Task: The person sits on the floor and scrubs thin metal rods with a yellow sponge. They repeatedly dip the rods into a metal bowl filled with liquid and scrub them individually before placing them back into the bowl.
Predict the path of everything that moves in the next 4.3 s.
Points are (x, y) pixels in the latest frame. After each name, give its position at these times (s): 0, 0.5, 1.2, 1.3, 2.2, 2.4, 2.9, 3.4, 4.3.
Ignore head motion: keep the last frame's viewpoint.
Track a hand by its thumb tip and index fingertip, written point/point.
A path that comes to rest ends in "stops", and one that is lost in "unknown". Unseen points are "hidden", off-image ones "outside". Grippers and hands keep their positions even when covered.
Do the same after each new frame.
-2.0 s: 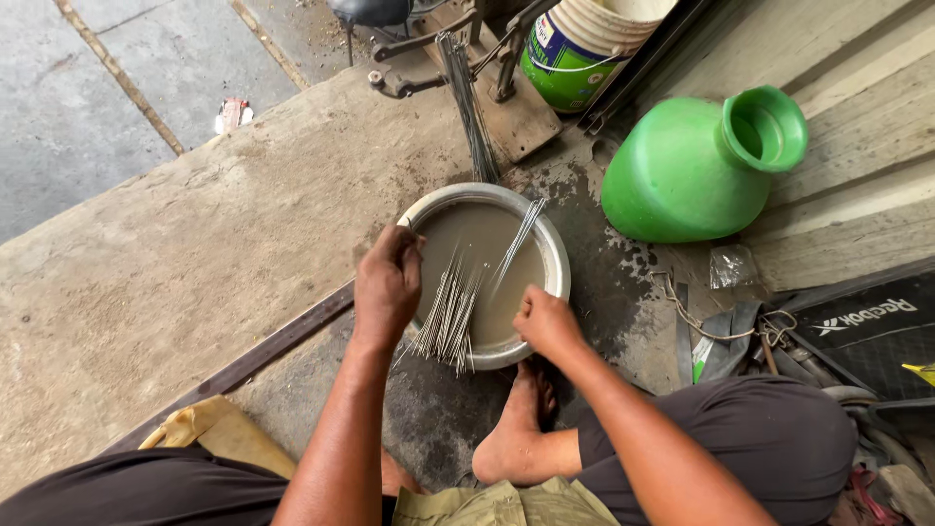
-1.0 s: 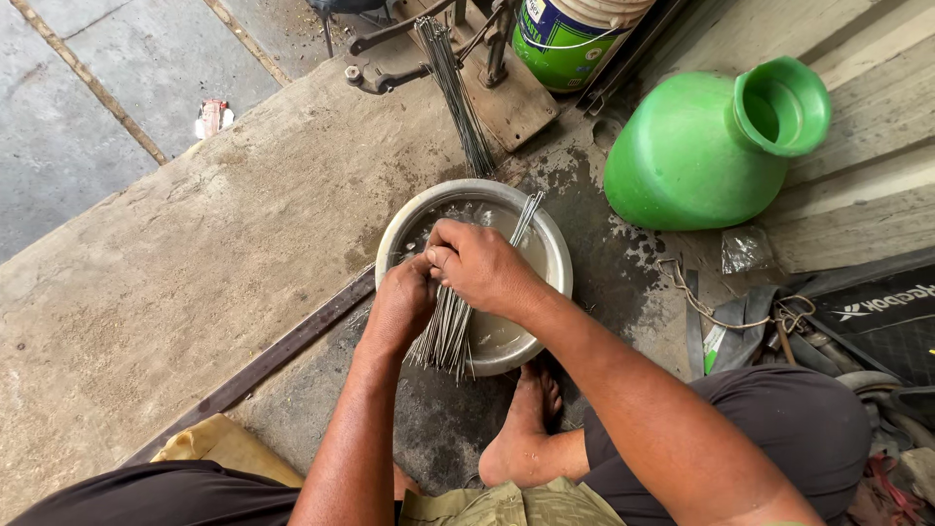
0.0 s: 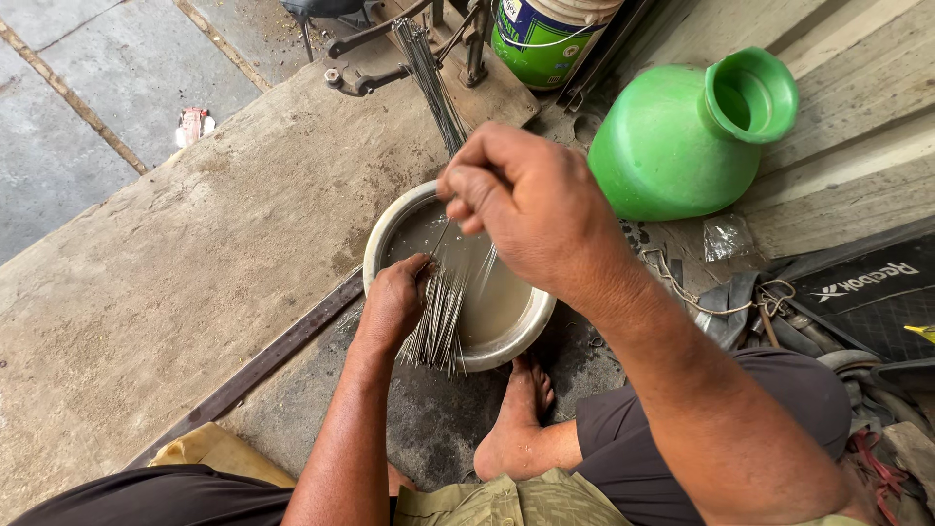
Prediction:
small yellow scrubbing sponge: hidden hidden hidden hidden hidden hidden (490, 293) (460, 294) (557, 253)
thin metal rod: (441, 237) (508, 230) hidden hidden hidden hidden hidden hidden hidden
thin metal rod: hidden hidden hidden hidden hidden hidden (441, 262) (470, 267) (543, 291)
left hand: (430, 268)/(433, 264) (462, 294)/(445, 283) (407, 314)/(413, 317) (408, 312)/(415, 314) (415, 306)/(416, 312) (414, 309)/(411, 310) (440, 313)/(441, 318) (470, 318)/(470, 325) (525, 340)/(522, 336)
right hand: (456, 170)/(459, 186) (488, 247)/(490, 248) (496, 311)/(494, 310) (487, 321)/(481, 319) (493, 319)/(493, 317) (497, 321)/(497, 319) (490, 292)/(496, 290) (486, 286)/(477, 289) (565, 249)/(564, 255)

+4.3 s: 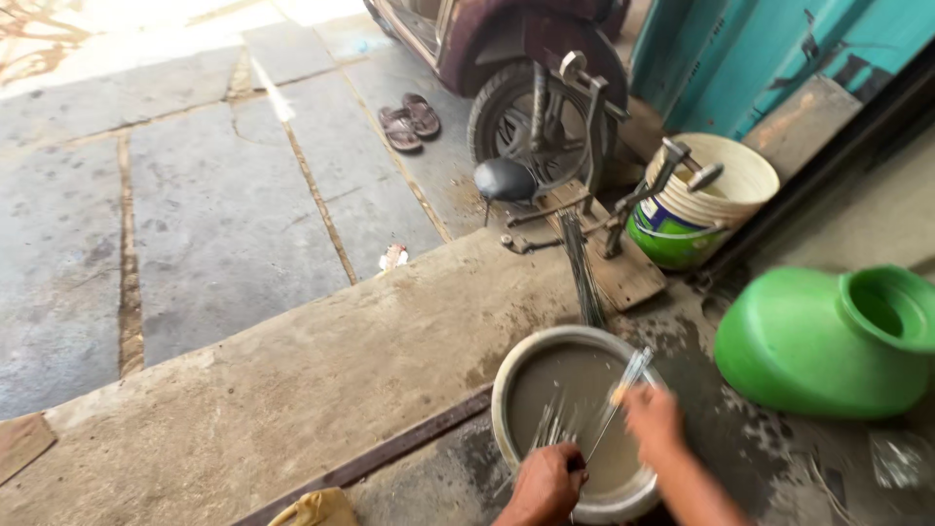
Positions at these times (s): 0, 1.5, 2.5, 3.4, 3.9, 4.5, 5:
small yellow scrubbing sponge: (619, 394) (557, 409) (602, 354) (591, 356) (545, 409) (545, 426) (526, 509)
thin metal rod: (603, 428) (564, 396) (568, 412) (563, 409) (566, 381) (547, 401) (500, 429)
left hand: (582, 472)/(579, 467) (550, 449)/(540, 446) (541, 459)/(538, 469) (541, 446)/(531, 443) (541, 437)/(527, 436) (517, 405)/(509, 409) (502, 389)/(491, 400)
right hand: (627, 391)/(627, 398) (569, 400)/(566, 405) (608, 358)/(608, 361) (596, 357)/(596, 366) (562, 401)/(562, 407) (547, 422)/(551, 432) (528, 499)/(532, 502)

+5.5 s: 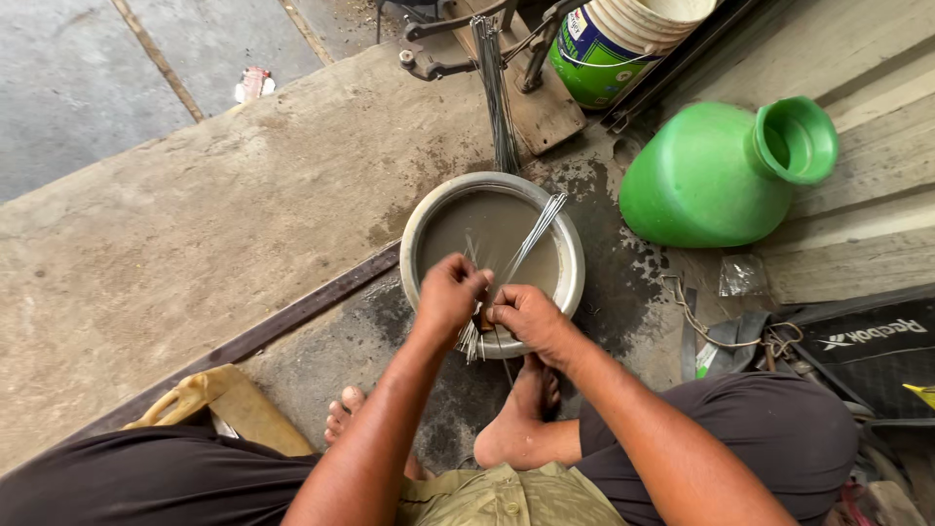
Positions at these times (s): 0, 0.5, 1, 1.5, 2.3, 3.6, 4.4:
small yellow scrubbing sponge: (486, 317) (479, 373) (487, 334) (491, 329) (490, 342) (473, 342) (477, 313)
thin metal rod: (488, 311) (462, 314) (481, 310) (474, 307) (483, 320) (463, 309) (482, 319)
left hand: (487, 275)/(475, 286) (458, 256)/(447, 269) (478, 262)/(470, 276) (469, 256)/(466, 269) (465, 257)/(471, 258) (440, 241)/(448, 245) (472, 262)/(460, 277)
right hand: (487, 324)/(489, 330) (483, 369)/(487, 372) (485, 338)/(475, 322) (503, 318)/(490, 321) (491, 338)/(491, 339) (479, 331)/(482, 344) (486, 310)/(489, 323)

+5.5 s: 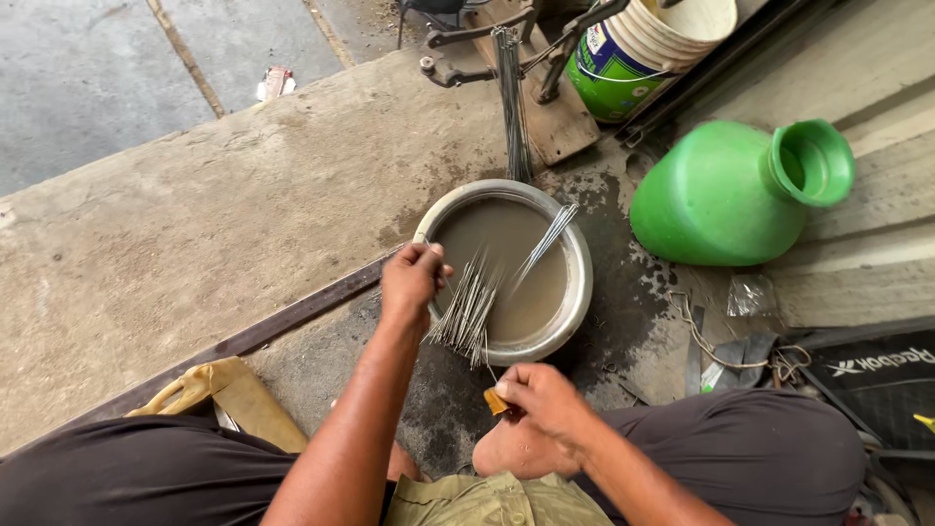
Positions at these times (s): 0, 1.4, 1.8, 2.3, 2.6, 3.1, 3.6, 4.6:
small yellow scrubbing sponge: (497, 399) (507, 390) (500, 370) (500, 373) (491, 347) (492, 329) (518, 315) hidden
thin metal rod: (463, 321) (471, 321) (476, 296) (473, 296) (482, 307) (486, 306) (536, 293) (471, 238)
left hand: (438, 247)/(440, 254) (447, 256)/(449, 257) (482, 272)/(467, 284) (470, 269)/(465, 274) (483, 279)/(470, 286) (487, 283)/(479, 293) (521, 352)/(515, 366) (475, 220)/(487, 221)
right hand: (493, 378)/(501, 390) (508, 377)/(511, 388) (503, 354)/(508, 366) (502, 357)/(513, 371) (493, 333)/(495, 345) (489, 321)/(492, 331) (527, 306)/(523, 317) (501, 332)/(509, 334)

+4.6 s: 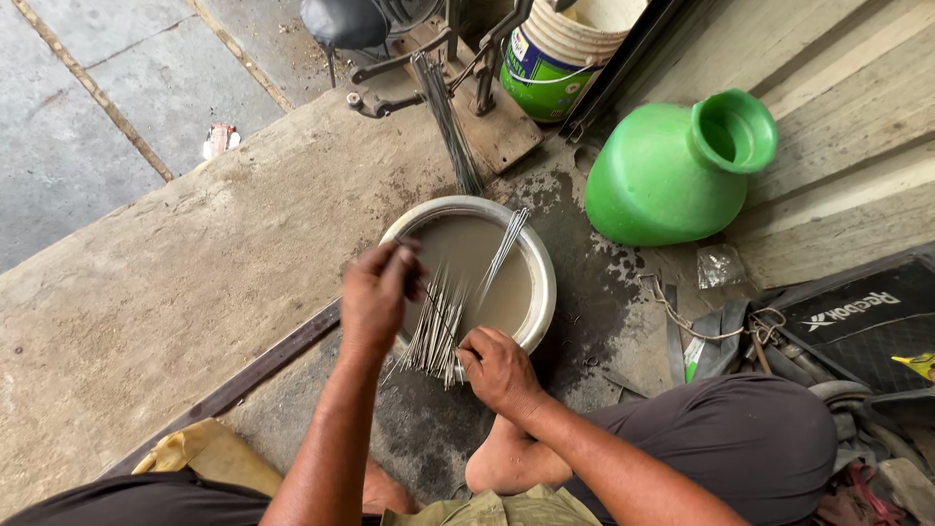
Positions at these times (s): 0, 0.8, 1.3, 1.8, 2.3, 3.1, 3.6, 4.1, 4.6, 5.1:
small yellow scrubbing sponge: hidden (469, 305) (453, 277) (425, 231) hidden hidden hidden (465, 290) stops
thin metal rod: (405, 270) (409, 263) (414, 264) (423, 258) (478, 265) (499, 256) hidden hidden hidden hidden
thin metal rod: hidden hidden hidden hidden hidden hidden hidden (443, 255) (470, 260) (457, 272)
left hand: (405, 252)/(418, 250) (411, 265)/(412, 263) (410, 271)/(417, 264) (416, 273)/(420, 267) (428, 277)/(431, 273) (415, 317)/(405, 321) (407, 311)/(401, 315) (442, 308)/(445, 310) (462, 311)/(463, 312) (452, 307)/(453, 308)
right hand: (460, 355)/(470, 355) (471, 294)/(464, 299) (423, 246)/(420, 255) (437, 219)/(428, 226) (473, 243)/(467, 240) (500, 272)/(501, 277) (483, 334)/(481, 330) (473, 287)/(466, 282) (471, 284)/(468, 284) (471, 279)/(466, 276)

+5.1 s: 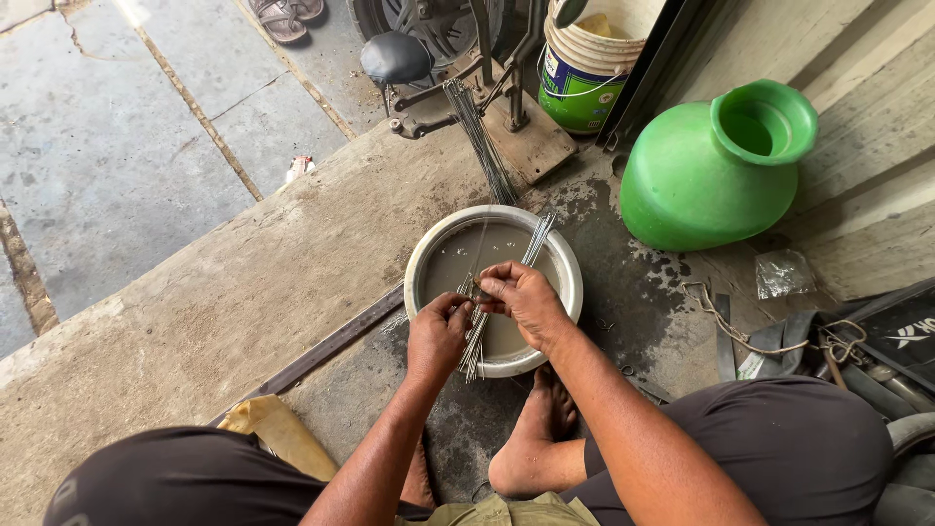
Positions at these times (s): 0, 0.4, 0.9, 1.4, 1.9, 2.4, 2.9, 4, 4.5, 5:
small yellow scrubbing sponge: (481, 291) (503, 278) (486, 298) (510, 278) (482, 327) (534, 264) (510, 293) (511, 299) (502, 311) (537, 246)
thin metal rod: (476, 270) (499, 270) (498, 267) (499, 293) (502, 287) (503, 305) (501, 303) (508, 304) stops
left hand: (468, 303)/(471, 305) (509, 310)/(516, 313) (488, 315)/(488, 319) (474, 334)/(473, 336) (470, 332)/(468, 337) (474, 341)/(464, 350) (477, 339)/(476, 352) (486, 344)/(480, 359) stops
right hand: (489, 278)/(485, 275) (515, 275)/(510, 263) (493, 297)/(491, 297) (518, 276)/(519, 283) (490, 314)/(491, 322) (537, 267)/(532, 279) (514, 290)/(515, 295) (520, 301)/(519, 305) (509, 304)/(511, 308) (540, 250)/(535, 260)

